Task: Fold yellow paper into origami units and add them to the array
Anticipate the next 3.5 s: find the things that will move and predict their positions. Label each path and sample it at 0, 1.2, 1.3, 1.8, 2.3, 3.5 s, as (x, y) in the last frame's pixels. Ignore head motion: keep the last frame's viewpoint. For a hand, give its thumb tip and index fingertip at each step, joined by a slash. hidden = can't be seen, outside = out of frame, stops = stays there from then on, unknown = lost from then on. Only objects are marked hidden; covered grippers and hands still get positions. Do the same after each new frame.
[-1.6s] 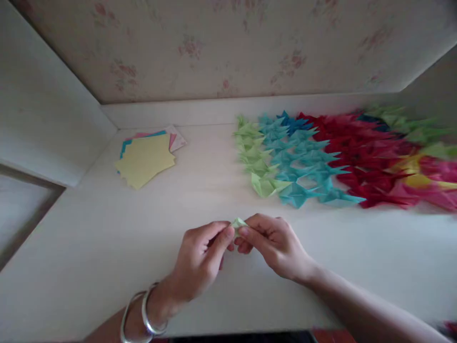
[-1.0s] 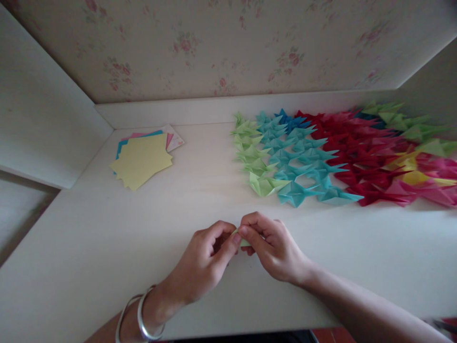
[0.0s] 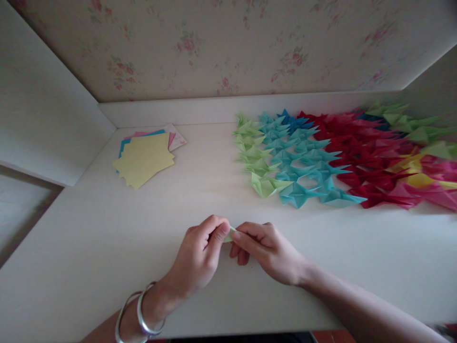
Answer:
light green origami boat: (231, 234) (239, 236) (239, 236) (236, 220) (234, 226) (233, 205)
left hand: (230, 225)/(230, 237) (233, 232)/(243, 233) (234, 232)/(243, 230) (226, 224)/(230, 211) (225, 230)/(228, 224) (205, 205)/(206, 204)
right hand: (233, 234)/(232, 252) (240, 226)/(238, 248) (240, 225)/(240, 249) (251, 216)/(242, 215) (242, 227)/(236, 227) (265, 202)/(257, 202)

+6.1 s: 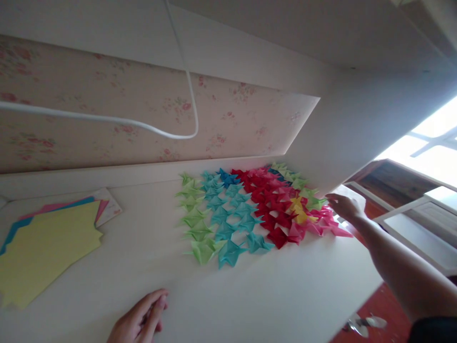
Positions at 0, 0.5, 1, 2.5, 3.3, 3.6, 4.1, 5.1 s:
yellow paper sheet: (47, 250) (47, 250) (47, 250) (42, 254) (152, 272) (153, 296) (149, 326) (150, 284)
right hand: (330, 192)/(327, 190) (346, 195)/(341, 196) (316, 244)/(315, 258) (247, 295)/(252, 303) (189, 276)/(172, 255) (181, 298)/(169, 283) (169, 328)/(161, 309) (176, 300)/(178, 313)

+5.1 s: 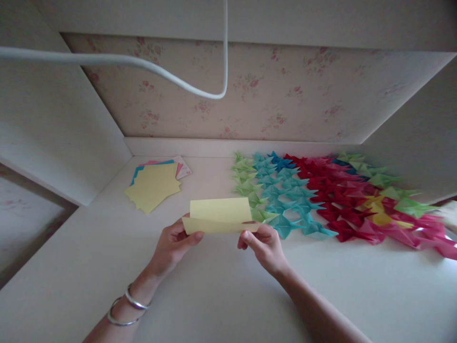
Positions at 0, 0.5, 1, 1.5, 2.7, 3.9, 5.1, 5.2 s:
yellow paper sheet: (220, 216) (218, 236) (224, 245) (223, 251) (222, 257) (218, 261) (221, 240) (221, 239)
left hand: (201, 234)/(206, 227) (201, 226)/(205, 217) (216, 241)/(221, 231) (218, 244)/(224, 229) (217, 245)/(227, 232) (219, 245)/(228, 234) (208, 236)/(213, 222) (207, 235)/(213, 221)
right hand: (241, 231)/(240, 244) (237, 229)/(239, 220) (238, 225)/(235, 226) (236, 225)/(231, 221) (234, 226)/(232, 224) (231, 239)/(224, 234) (242, 219)/(243, 214) (241, 219)/(236, 218)

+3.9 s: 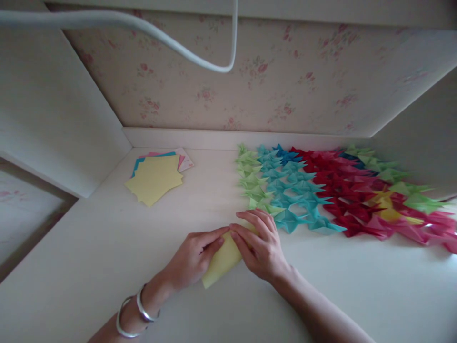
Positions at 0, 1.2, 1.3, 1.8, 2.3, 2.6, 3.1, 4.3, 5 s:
yellow paper sheet: (224, 256) (226, 234) (226, 234) (230, 235) (228, 235) (227, 234) (227, 233) (228, 232) (227, 229)
left hand: (224, 240)/(234, 229) (213, 230)/(218, 216) (212, 230)/(218, 215) (214, 235)/(222, 219) (215, 232)/(220, 217) (213, 232)/(218, 216) (212, 229)/(218, 217) (210, 230)/(215, 217) (208, 228)/(212, 214)
right hand: (237, 234)/(230, 229) (249, 213)/(249, 208) (248, 213)/(242, 212) (231, 230)/(222, 230) (251, 213)/(239, 219) (246, 214)/(232, 223) (237, 222)/(226, 235) (217, 250)/(216, 261) (210, 278)/(223, 285)

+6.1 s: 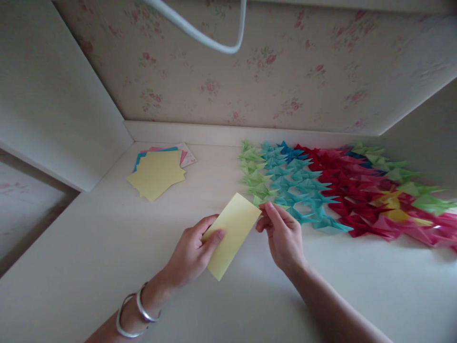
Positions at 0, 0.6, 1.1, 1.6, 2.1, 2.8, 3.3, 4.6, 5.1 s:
yellow paper sheet: (231, 233) (231, 217) (230, 217) (226, 241) (225, 244) (220, 242) (220, 243) (224, 244) (226, 247)
left hand: (223, 232)/(226, 222) (212, 227)/(219, 219) (223, 239)/(233, 237) (218, 231)/(224, 220) (220, 232)/(223, 227) (212, 225)/(218, 225) (211, 227)/(219, 227) (219, 227)/(219, 226) (221, 228)/(222, 228)
right hand: (268, 203)/(260, 211) (249, 223)/(239, 225) (245, 232)/(240, 240) (236, 237)/(239, 245) (234, 238)/(236, 228) (236, 242)/(234, 239) (235, 239)/(234, 241) (238, 226)/(235, 238) (236, 225)/(234, 236)

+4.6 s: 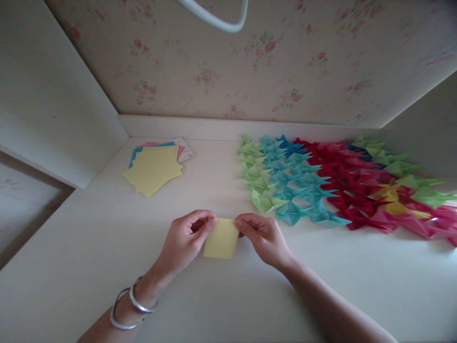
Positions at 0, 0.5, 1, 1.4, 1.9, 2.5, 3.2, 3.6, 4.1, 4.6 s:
yellow paper sheet: (221, 238) (223, 241) (222, 247) (221, 254) (225, 257) (234, 249) (233, 248) (231, 242) (229, 240) (228, 255)
left hand: (217, 221)/(217, 221) (218, 223)/(220, 223) (223, 229)/(228, 231) (224, 230)/(229, 233) (226, 232)/(225, 238) (225, 229)/(216, 247) (225, 233)/(227, 243) (223, 229)/(222, 239) (220, 225)/(219, 236) (224, 235)/(226, 228)
right hand: (236, 221)/(233, 232) (234, 219)/(232, 231) (228, 228)/(224, 230) (229, 229)/(231, 244) (230, 226)/(236, 244) (234, 220)/(232, 230) (232, 222)/(231, 233) (233, 222)/(232, 238) (232, 224)/(230, 235) (229, 233)/(235, 250)

